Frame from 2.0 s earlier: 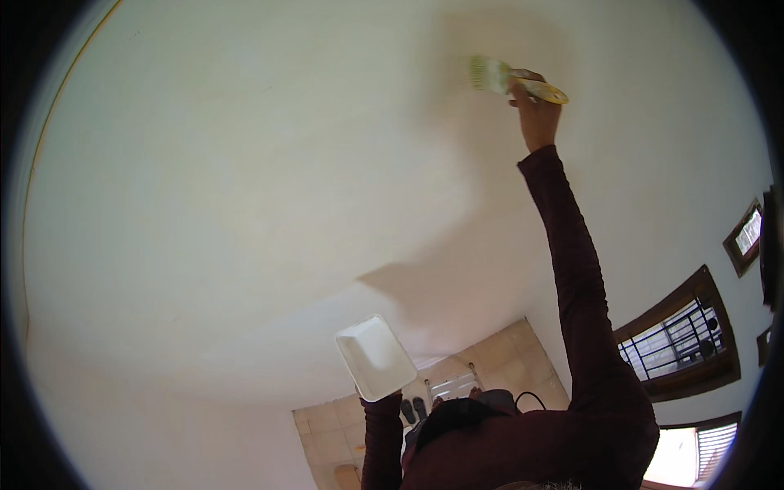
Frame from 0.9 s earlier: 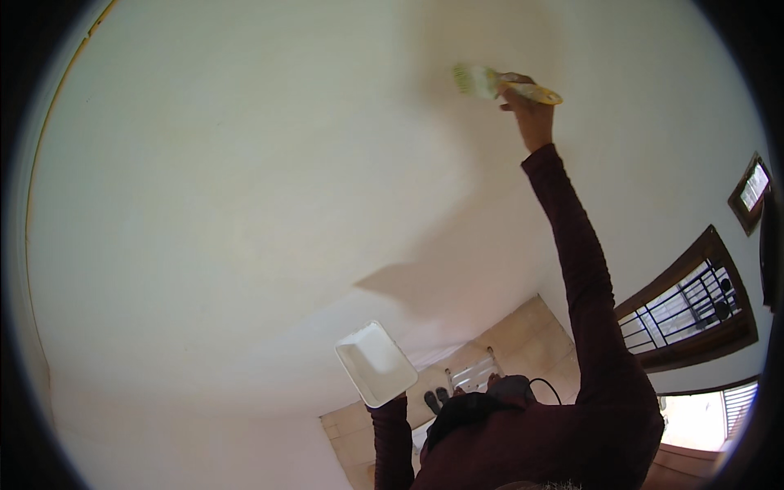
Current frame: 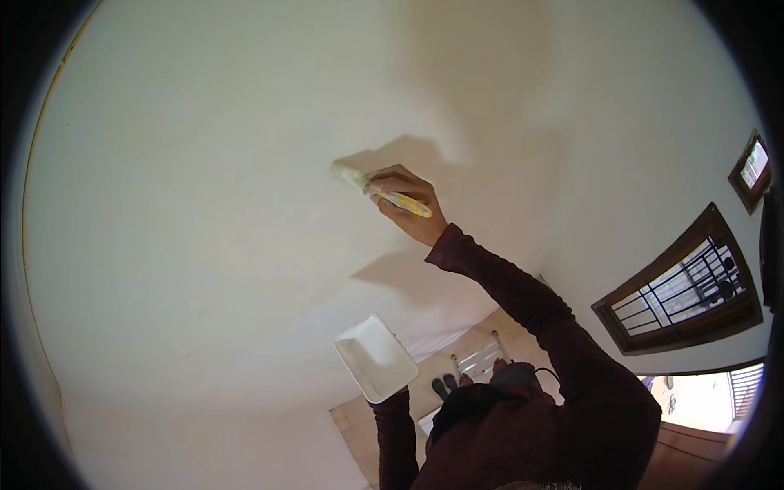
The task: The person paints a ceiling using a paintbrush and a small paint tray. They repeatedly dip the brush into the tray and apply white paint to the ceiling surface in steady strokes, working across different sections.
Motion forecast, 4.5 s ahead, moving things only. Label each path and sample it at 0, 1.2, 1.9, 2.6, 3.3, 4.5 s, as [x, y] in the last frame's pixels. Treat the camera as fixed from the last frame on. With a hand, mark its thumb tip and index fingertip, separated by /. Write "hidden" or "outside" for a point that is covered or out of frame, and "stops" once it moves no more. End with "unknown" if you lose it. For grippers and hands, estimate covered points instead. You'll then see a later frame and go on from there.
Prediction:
yellow-handled paintbrush: [379, 190] [429, 203] [485, 97] [433, 123] [527, 67] [532, 109]
left hand: [367, 357]/[363, 337] [362, 361]/[363, 341] [357, 365]/[360, 339] stops
right hand: [380, 200]/[374, 188] [430, 211]/[427, 202] [484, 100]/[484, 92] [428, 133]/[428, 120] [520, 71]/[520, 63] [527, 114]/[530, 105]

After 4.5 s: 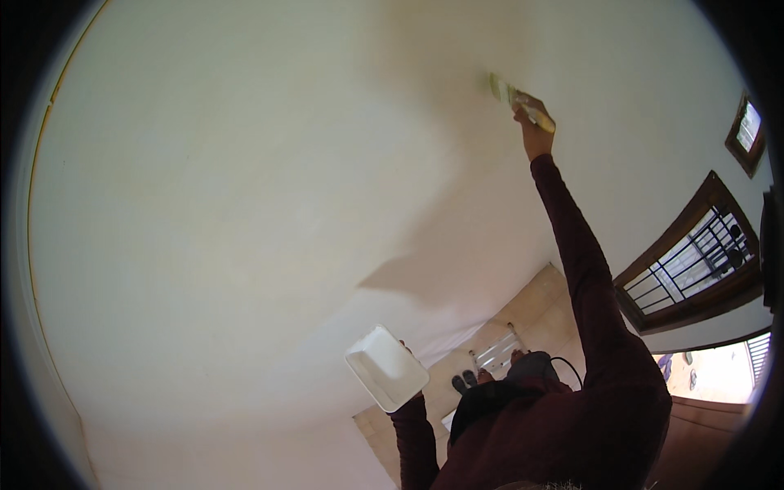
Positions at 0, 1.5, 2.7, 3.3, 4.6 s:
yellow-handled paintbrush: [521, 103] [402, 285] [422, 274] [327, 154] [436, 40]
small white paint tray: [387, 367] [419, 308] [384, 295] stops
left hand: [364, 373]/[372, 346] [399, 316]/[403, 293] [356, 310]/[361, 280] [349, 311]/[353, 281] [360, 313]/[361, 285]
right hand: [516, 108]/[518, 99] [398, 294]/[401, 277] [427, 285]/[419, 272] [330, 168]/[322, 147] [425, 44]/[427, 35]

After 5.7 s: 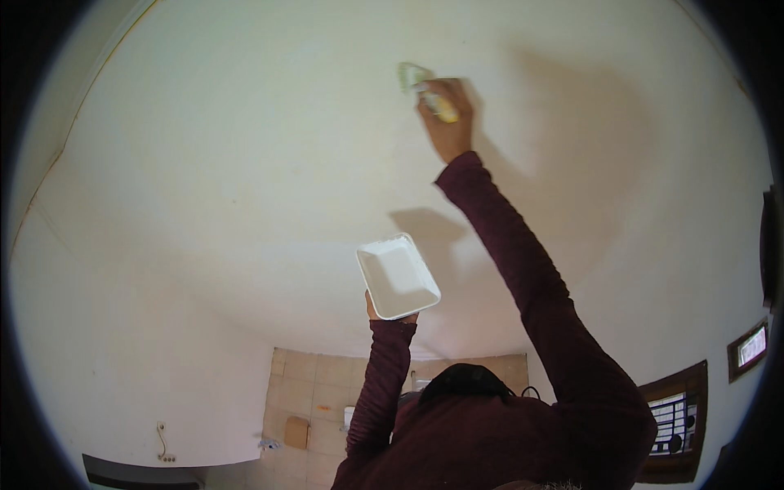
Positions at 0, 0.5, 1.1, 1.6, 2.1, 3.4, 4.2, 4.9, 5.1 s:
yellow-handled paintbrush: [426, 92] [457, 108] [450, 121] [406, 133] [491, 130] [528, 108] [566, 115] [557, 142] [588, 144]
right hand: [421, 103]/[423, 88] [449, 117]/[450, 102] [445, 128]/[448, 115] [403, 144]/[403, 131] [485, 136]/[490, 125] [521, 112]/[523, 97] [561, 112]/[566, 107] [553, 141]/[557, 137] [582, 142]/[587, 137]

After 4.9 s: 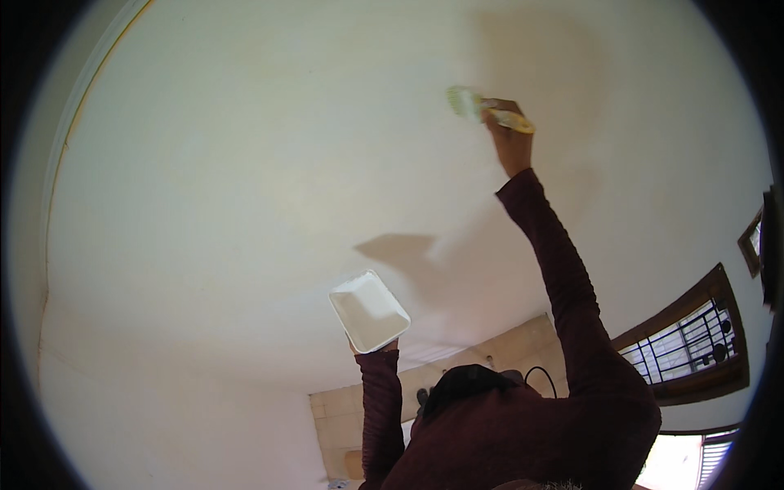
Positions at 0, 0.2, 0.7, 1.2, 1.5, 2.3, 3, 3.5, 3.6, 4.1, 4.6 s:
yellow-handled paintbrush: [489, 111] [522, 102] [440, 96] [553, 57] [523, 59] [553, 44] [508, 26] [547, 20] [516, 20] [549, 11] [526, 31]
right hand: [485, 113]/[487, 107] [515, 102]/[519, 95] [435, 102]/[439, 92] [550, 57]/[554, 51] [522, 64]/[523, 54] [542, 41]/[545, 35] [501, 25]/[503, 19] [540, 23]/[545, 15] [512, 26]/[516, 17] [542, 8]/[546, 2] [521, 37]/[525, 27]

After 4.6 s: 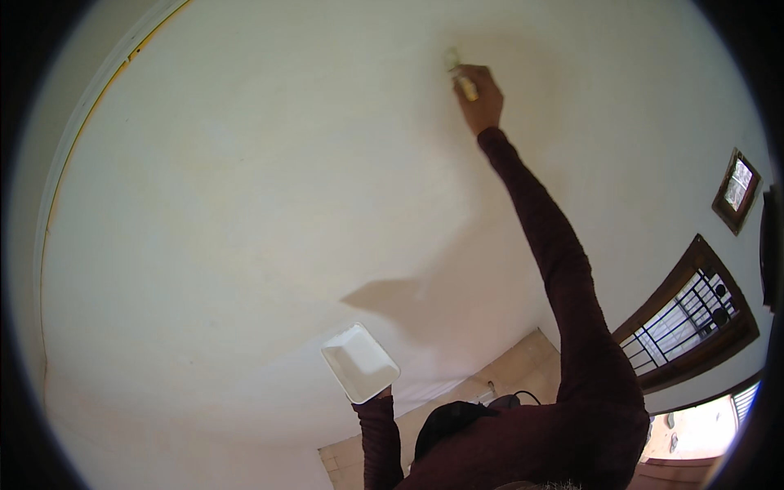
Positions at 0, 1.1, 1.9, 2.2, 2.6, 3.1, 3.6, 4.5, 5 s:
yellow-handled paintbrush: [462, 75] [494, 86] [351, 332] [362, 339] [389, 324] [389, 291] [367, 136] [306, 161] [336, 174]
small white paint tray: [360, 363] [362, 363] [379, 356] [379, 358] [372, 358] [374, 355] [372, 359] [369, 363] [367, 366]
left hand: [346, 363]/[348, 345] [347, 362]/[348, 343] [364, 356]/[363, 334] [369, 355]/[366, 336] [369, 359]/[363, 338] [350, 361]/[357, 338] [348, 365]/[354, 343] [350, 371]/[354, 349] [351, 370]/[351, 349]
right hand: [459, 81]/[461, 71] [492, 91]/[495, 83] [351, 343]/[363, 331] [364, 350]/[369, 337] [388, 319]/[388, 313] [400, 286]/[396, 279] [366, 139]/[373, 125] [302, 172]/[296, 159] [335, 179]/[333, 169]

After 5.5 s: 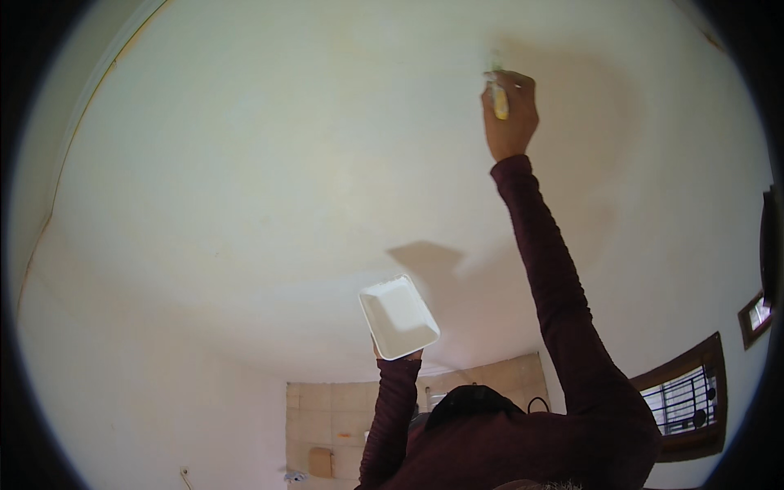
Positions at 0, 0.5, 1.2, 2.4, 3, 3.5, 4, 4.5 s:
yellow-handled paintbrush: [496, 83] [351, 103] [412, 95] [441, 80] [501, 86] [569, 88] [507, 98] [615, 103]
right hand: [489, 88]/[494, 74] [350, 114]/[344, 102] [405, 106]/[401, 91] [436, 91]/[433, 74] [493, 87]/[501, 78] [560, 90]/[564, 78] [498, 100]/[504, 92] [604, 96]/[609, 89]

